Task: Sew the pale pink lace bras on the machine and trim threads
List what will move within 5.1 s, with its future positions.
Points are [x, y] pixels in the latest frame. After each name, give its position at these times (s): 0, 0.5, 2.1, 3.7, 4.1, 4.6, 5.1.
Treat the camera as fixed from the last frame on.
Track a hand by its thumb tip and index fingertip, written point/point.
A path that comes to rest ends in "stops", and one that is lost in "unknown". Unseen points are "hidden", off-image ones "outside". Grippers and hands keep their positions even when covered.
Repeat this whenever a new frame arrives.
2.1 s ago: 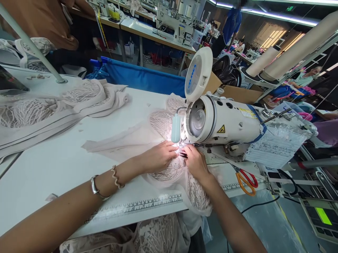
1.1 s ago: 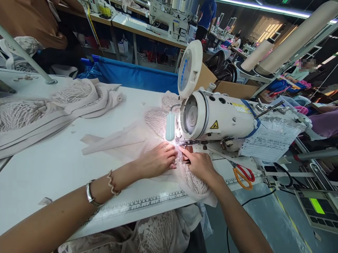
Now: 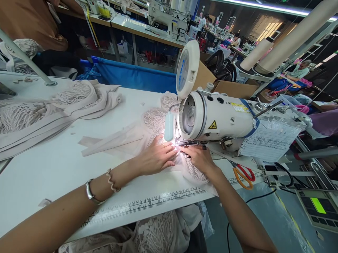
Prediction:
pale pink lace bra: [176, 162] [177, 160] [179, 155] stops
pale pink lace bra: [160, 115] [160, 115] [115, 101] outside outside outside outside
small black thread snips: [187, 156] [193, 166] hidden [170, 224] outside [217, 223] outside
left hand: [177, 163]/[177, 155] [177, 164]/[177, 155] [77, 72]/[101, 73] [121, 245]/[137, 238] outside [130, 246]/[129, 251] [160, 236]/[148, 247]
right hand: [190, 151]/[179, 148] [194, 159]/[181, 157] [150, 184]/[148, 195] [169, 222]/[160, 222] outside [214, 243]/[211, 232] outside

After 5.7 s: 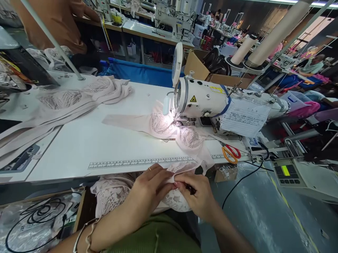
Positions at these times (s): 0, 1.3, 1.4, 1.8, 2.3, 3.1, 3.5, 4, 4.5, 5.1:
pale pink lace bra: [174, 191] [150, 190] [150, 189] [152, 187] [142, 194] [165, 193] [166, 194] [167, 192] [168, 195] [165, 191]
small black thread snips: [190, 189] [206, 177] [206, 176] [205, 174] [213, 177] [204, 176] [201, 180] [201, 173] [194, 173] [188, 174]
left hand: [171, 179]/[174, 179] [148, 168]/[146, 171] [148, 167]/[147, 169] [147, 168]/[146, 170] [155, 181]/[155, 174] [178, 178]/[171, 187] [179, 179]/[172, 187] [177, 178]/[170, 187] [184, 182]/[183, 174] [184, 172]/[182, 180]
right hand: [175, 183]/[170, 187] [192, 175]/[196, 182] [194, 172]/[197, 178] [193, 167]/[198, 172] [195, 178]/[200, 184] [189, 172]/[189, 177] [190, 178]/[183, 182] [187, 170]/[193, 176] [183, 175]/[187, 172] [192, 165]/[187, 173]

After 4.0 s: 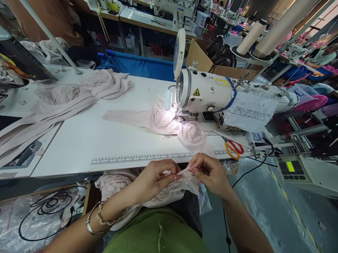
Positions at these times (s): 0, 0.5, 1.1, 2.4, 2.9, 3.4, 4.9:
pale pink lace bra: [170, 190] [172, 192] [169, 188] [165, 189] [198, 209] [140, 189] [146, 153]
small black thread snips: [204, 169] [197, 169] [191, 170] [187, 189] [180, 184] [174, 180] [186, 131]
left hand: [179, 174]/[173, 183] [187, 178]/[186, 170] [186, 168]/[185, 176] [182, 159]/[181, 166] [192, 196]/[201, 173] [126, 190]/[128, 196] [165, 126]/[173, 126]
right hand: [190, 167]/[196, 172] [186, 171]/[190, 168] [195, 162]/[189, 169] [187, 187]/[185, 188] unknown

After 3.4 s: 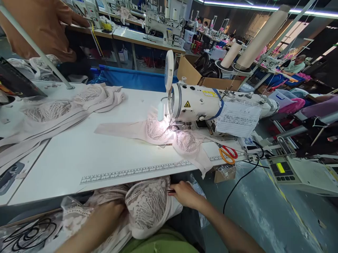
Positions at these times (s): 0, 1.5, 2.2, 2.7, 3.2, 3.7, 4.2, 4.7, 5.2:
pale pink lace bra: [172, 136] [166, 133] [167, 132] [166, 132] [165, 133] [164, 134] [162, 132] [162, 129] [162, 129]
pale pink lace bra: [135, 207] [140, 178] stops
small black thread snips: [171, 192] [181, 140] [180, 136] [178, 141] [176, 141] [180, 143] stops
left hand: [120, 209]/[122, 216] [160, 136]/[168, 135] [170, 142]/[168, 138] [164, 136]/[169, 134] [165, 134]/[170, 136] [166, 138]/[172, 139] [166, 132]/[166, 136] [163, 134]/[168, 137] [165, 135]/[167, 136]
right hand: [169, 192]/[172, 194] [186, 139]/[172, 134] [179, 137]/[178, 138] [184, 138]/[172, 134] [181, 139]/[171, 134] [178, 136]/[173, 141] [178, 137]/[169, 136] stops

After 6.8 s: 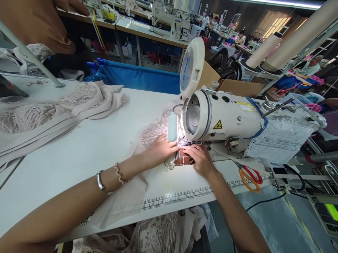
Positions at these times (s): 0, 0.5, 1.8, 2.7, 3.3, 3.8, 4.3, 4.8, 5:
pale pink lace bra: [161, 136] [155, 129] [159, 124] stops
pale pink lace bra: [59, 109] [59, 109] [147, 210] [164, 190] [162, 186] [155, 197] [151, 194] [169, 195] [185, 194]
small black thread snips: [192, 162] [193, 162] hidden [181, 187] [171, 182] [173, 196] [161, 205] [177, 190] [192, 181]
left hand: [170, 147]/[177, 150] [166, 140]/[167, 132] [111, 168]/[125, 159] [166, 197]/[153, 212] [165, 196]/[151, 212] unknown
right hand: [193, 153]/[182, 152] [195, 154]/[183, 155] [163, 225]/outside [168, 185]/[178, 195] [163, 184]/[171, 192] [159, 202]/[174, 206] [153, 203]/[165, 211] [175, 191]/[179, 199] [193, 186]/[196, 188]

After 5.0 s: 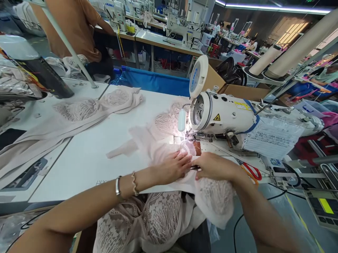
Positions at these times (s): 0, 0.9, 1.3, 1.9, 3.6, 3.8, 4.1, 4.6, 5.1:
pale pink lace bra: [189, 176] [193, 174] [193, 172] [193, 172] [192, 170] [189, 168] [186, 165] [184, 164] [184, 161]
small black thread snips: [195, 168] [193, 151] [188, 150] [188, 151] [190, 149] [188, 148] [188, 147] [198, 162] [193, 153]
left hand: [185, 171]/[192, 165] [188, 157]/[187, 146] [187, 157]/[185, 151] [187, 156]/[187, 143] [180, 156]/[185, 154] [181, 150]/[183, 153] [184, 155]/[181, 150] unknown
right hand: [196, 172]/[198, 173] [192, 148]/[190, 148] [190, 146]/[187, 142] [191, 148]/[186, 141] [194, 150]/[186, 142] [192, 146]/[186, 142] [192, 145]/[186, 144] [195, 157]/[197, 162] [197, 154]/[188, 142]

